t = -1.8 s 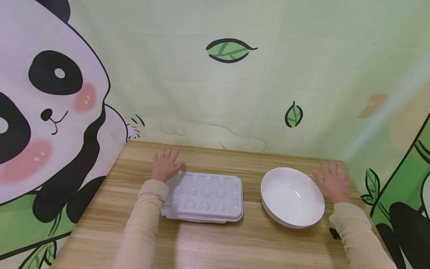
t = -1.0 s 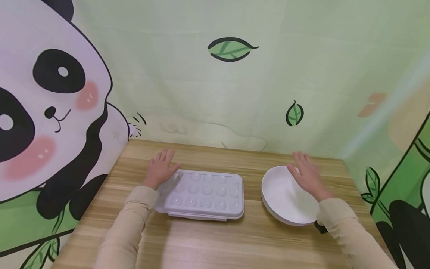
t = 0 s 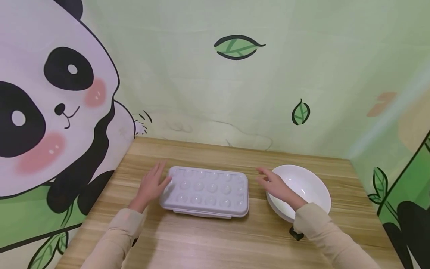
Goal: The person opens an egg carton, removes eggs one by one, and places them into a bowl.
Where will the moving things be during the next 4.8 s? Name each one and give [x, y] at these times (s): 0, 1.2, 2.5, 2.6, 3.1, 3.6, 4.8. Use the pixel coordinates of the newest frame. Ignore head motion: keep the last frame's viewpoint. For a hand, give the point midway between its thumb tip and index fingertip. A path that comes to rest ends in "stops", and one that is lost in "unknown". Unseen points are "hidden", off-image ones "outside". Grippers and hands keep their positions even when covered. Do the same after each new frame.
left hand: [169, 166] [161, 185] [177, 206] stops
right hand: [251, 169] [243, 182] stops

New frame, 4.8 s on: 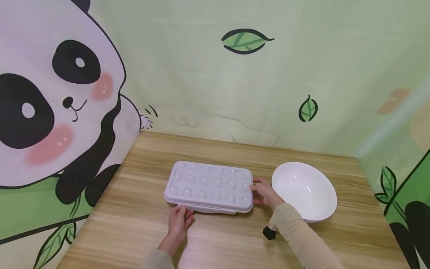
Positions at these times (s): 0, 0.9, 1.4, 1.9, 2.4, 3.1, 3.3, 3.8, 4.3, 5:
left hand: [185, 199] [220, 204] [221, 203] [216, 204] [181, 203] [162, 187] [163, 186] [166, 185] [165, 182] [167, 166]
right hand: [245, 180] [245, 180] [245, 180] [245, 180] [248, 179] [248, 186] [247, 190] [246, 193] [247, 190] [251, 170]

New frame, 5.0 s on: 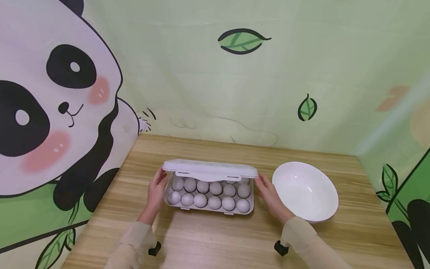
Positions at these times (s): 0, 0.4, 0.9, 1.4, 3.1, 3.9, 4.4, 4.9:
white plastic egg carton with hinged lid: [210, 185] [210, 182] [212, 176] [213, 172] [212, 174] stops
left hand: [166, 169] [171, 162] [175, 156] [177, 158] [174, 164] [174, 169] [172, 175] [172, 178]
right hand: [251, 171] [252, 163] [252, 158] [252, 158] [246, 161] [246, 163] [240, 164] [238, 171]

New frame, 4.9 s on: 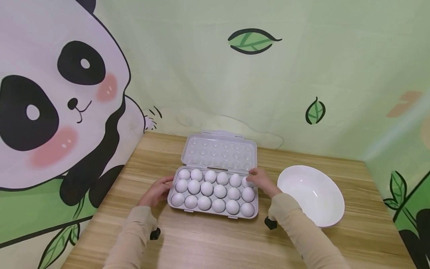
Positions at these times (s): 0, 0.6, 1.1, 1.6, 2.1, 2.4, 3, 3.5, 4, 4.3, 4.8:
white egg: [247, 182] [247, 181] [247, 181] [246, 180] [247, 175] [251, 169] [272, 164] [293, 173] [295, 185] [292, 188] [289, 192]
right hand: [242, 172] [241, 175] [240, 179] [239, 179] [241, 173] [244, 167] [266, 158] [283, 166] [284, 177] [281, 180] [278, 183]

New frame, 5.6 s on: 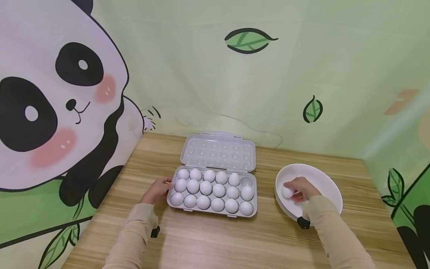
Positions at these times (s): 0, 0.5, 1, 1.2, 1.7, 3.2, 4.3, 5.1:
white egg: [288, 191] [289, 191] [292, 193] [294, 193] [298, 193] stops
right hand: [278, 183] [280, 182] [284, 182] [285, 182] [288, 182] [252, 171] [241, 187] [245, 181]

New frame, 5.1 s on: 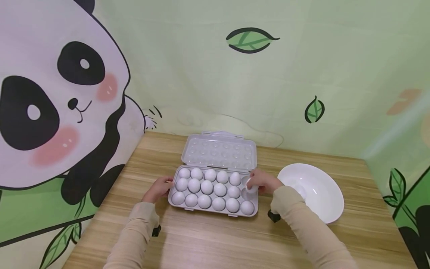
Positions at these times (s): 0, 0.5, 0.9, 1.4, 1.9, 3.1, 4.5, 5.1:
white egg: [251, 185] [273, 171] [295, 175] [306, 180] [309, 182] [310, 188] [310, 193] [310, 194]
right hand: [246, 181] [264, 167] [284, 170] [294, 174] [297, 178] [297, 182] [301, 185] [292, 169]

